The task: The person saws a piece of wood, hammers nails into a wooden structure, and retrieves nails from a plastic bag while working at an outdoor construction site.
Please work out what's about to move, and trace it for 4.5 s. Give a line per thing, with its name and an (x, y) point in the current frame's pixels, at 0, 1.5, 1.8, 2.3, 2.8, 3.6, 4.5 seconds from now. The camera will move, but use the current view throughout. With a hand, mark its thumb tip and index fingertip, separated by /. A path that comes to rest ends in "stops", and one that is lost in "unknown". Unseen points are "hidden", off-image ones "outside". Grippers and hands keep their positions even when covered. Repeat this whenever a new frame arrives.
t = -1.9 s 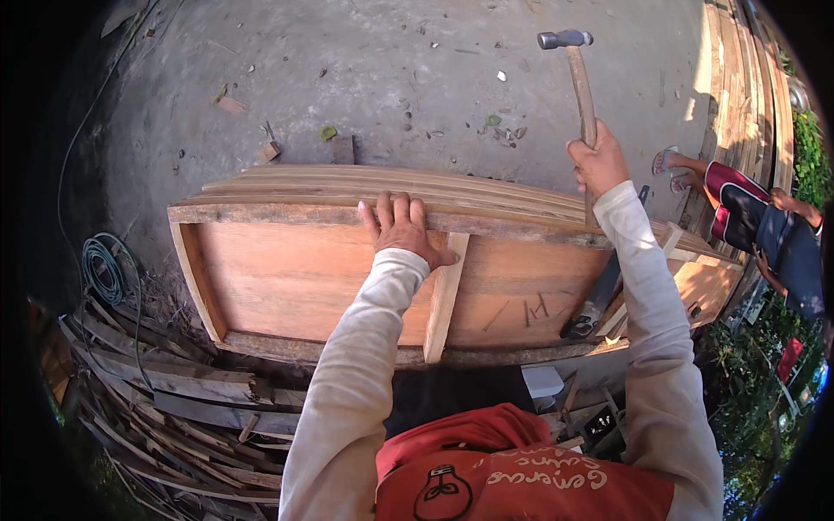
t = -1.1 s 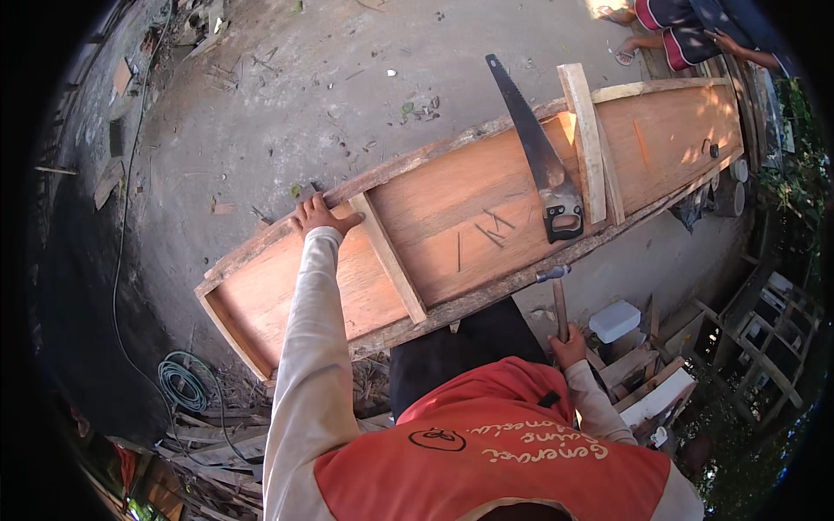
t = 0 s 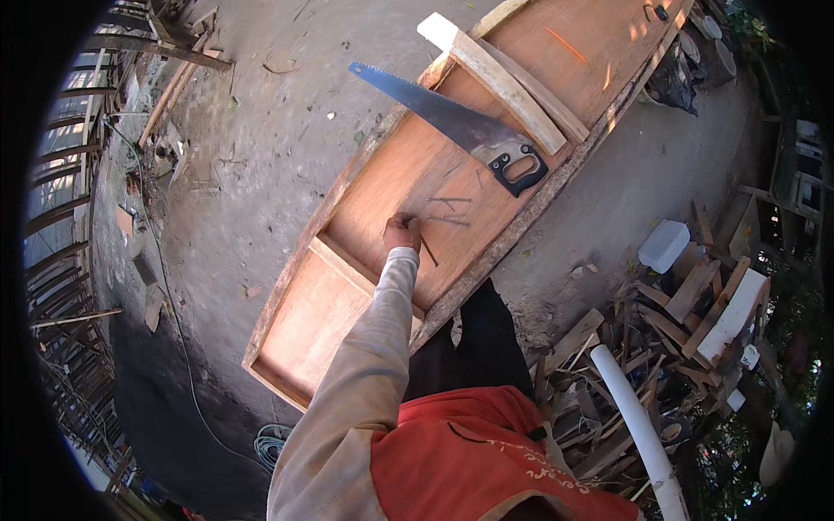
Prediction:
bunch of steel nails: (447, 212) (447, 212) (447, 212) (443, 220) (427, 244) (404, 294) (399, 315)
left hand: (417, 219)/(412, 216) (382, 240)/(380, 237) (418, 252)/(418, 243) (421, 235)/(425, 241) (399, 229)/(411, 236) (371, 265)/(387, 278) (379, 304)/(394, 313)
right hand: (529, 401)/(536, 398) (441, 255)/(452, 240) (444, 223)/(446, 205) (443, 233)/(447, 223) (441, 214)/(446, 217) (437, 222)/(438, 211) (451, 186)/(450, 180)

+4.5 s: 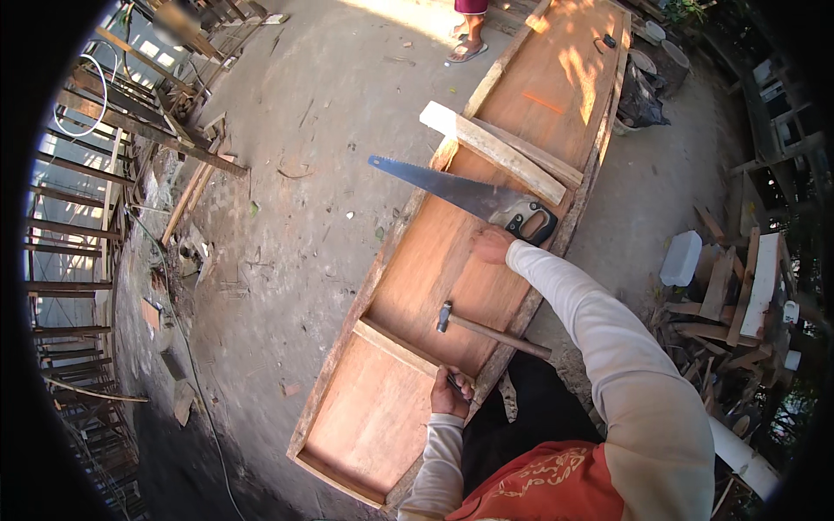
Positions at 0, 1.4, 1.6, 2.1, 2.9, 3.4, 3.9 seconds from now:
bunch of steel nails: (456, 384) (751, 146) hidden hidden hidden hidden (653, 86)
left hand: (440, 364)/(455, 370) (761, 139)/(755, 138) (750, 115)/(742, 110) (729, 58)/(726, 50) (660, 63)/(656, 64) (651, 49)/(649, 52) (649, 53)/(650, 58)
right hand: (483, 249)/(481, 244) (761, 148)/(754, 136) (750, 113)/(742, 102) (725, 57)/(717, 53) (671, 53)/(670, 56) (662, 61)/(660, 65) (649, 74)/(647, 76)

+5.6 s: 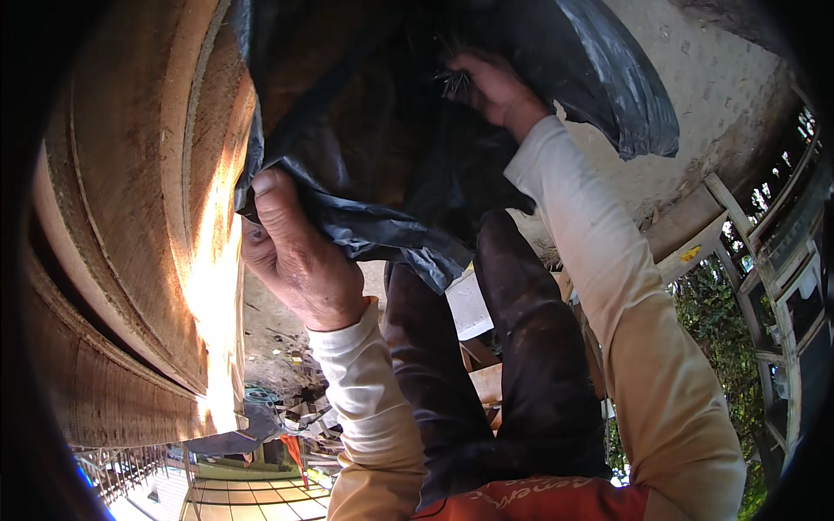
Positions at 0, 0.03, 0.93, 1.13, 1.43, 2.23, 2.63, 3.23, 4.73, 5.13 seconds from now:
bunch of steel nails: (455, 82) (455, 80) (473, 89) (473, 89) (475, 94) hidden hidden hidden (473, 147) (472, 137)
black plastic bag: (417, 130) (417, 131) (394, 144) (395, 145) (402, 143) (415, 140) (405, 145) (432, 289) (322, 199) (350, 174)
left hand: (259, 167)/(303, 163) (257, 170)/(301, 166) (244, 206)/(287, 212) (248, 209)/(292, 213) (259, 208)/(301, 198) (262, 237)/(279, 208) (290, 223)/(306, 203) (621, 506)/(642, 485) (102, 310)/(131, 242) (122, 301)/(167, 247)
right hand: (449, 57)/(443, 52) (449, 63)/(443, 57) (497, 79)/(448, 64) (502, 79)/(450, 66) (505, 85)/(455, 72) (515, 167)/(518, 127) (456, 52)/(459, 51) (462, 91)/(450, 83) (550, 111)/(482, 100) (567, 110)/(492, 96)

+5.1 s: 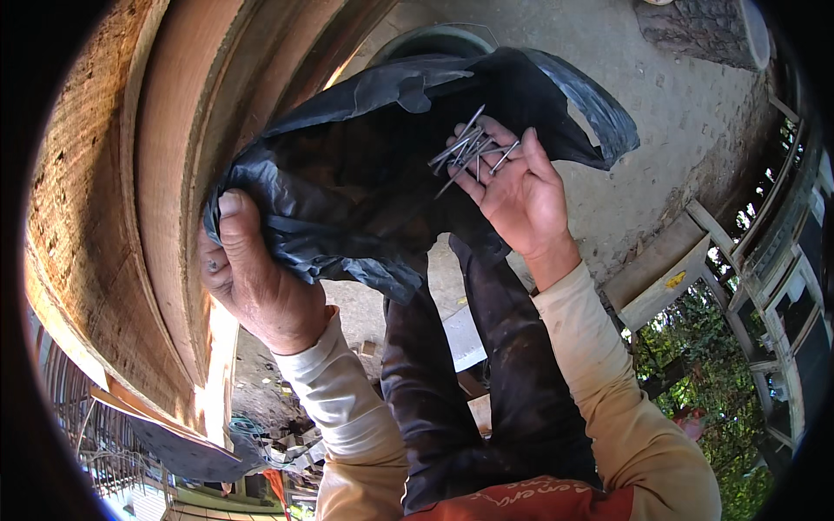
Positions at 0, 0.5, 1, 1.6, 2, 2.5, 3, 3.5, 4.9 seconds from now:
black plastic bag: (391, 163) (391, 162) (400, 148) (374, 166) (386, 159) (391, 168) (386, 171) (376, 170) hidden
left hand: (213, 202)/(255, 182) (236, 208)/(256, 181) (278, 157)/(258, 116) (278, 165)/(249, 136) (292, 153)/(262, 131) (294, 192)/(283, 162) (301, 188)/(280, 163) (296, 190)/(268, 157) unknown
right hand: (535, 129)/(484, 121) (533, 132)/(485, 123) (462, 96)/(457, 88) (417, 99)/(419, 90) (427, 98)/(421, 87) (428, 102)/(419, 92) (425, 104)/(428, 91) (400, 96)/(411, 78) (631, 292)/(617, 278)

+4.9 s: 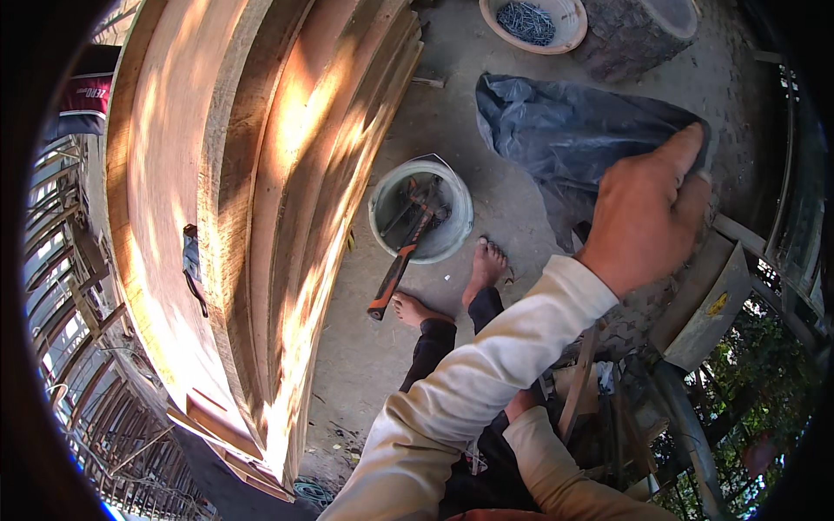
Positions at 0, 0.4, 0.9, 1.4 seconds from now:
bunch of steel nails: hidden hidden (411, 337) (399, 324)
black plastic bag: (580, 141) (570, 167) stops
hammer with orange and black handle: (403, 258) (403, 258) (403, 258) (446, 274)
left hand: (697, 186)/(687, 126) (472, 278)/(455, 254) (395, 330)/(408, 327) (392, 319)/(405, 317)
right hand: (503, 322)/(498, 315) (476, 322)/(471, 318) (396, 224)/(418, 225) (403, 248)/(405, 231)

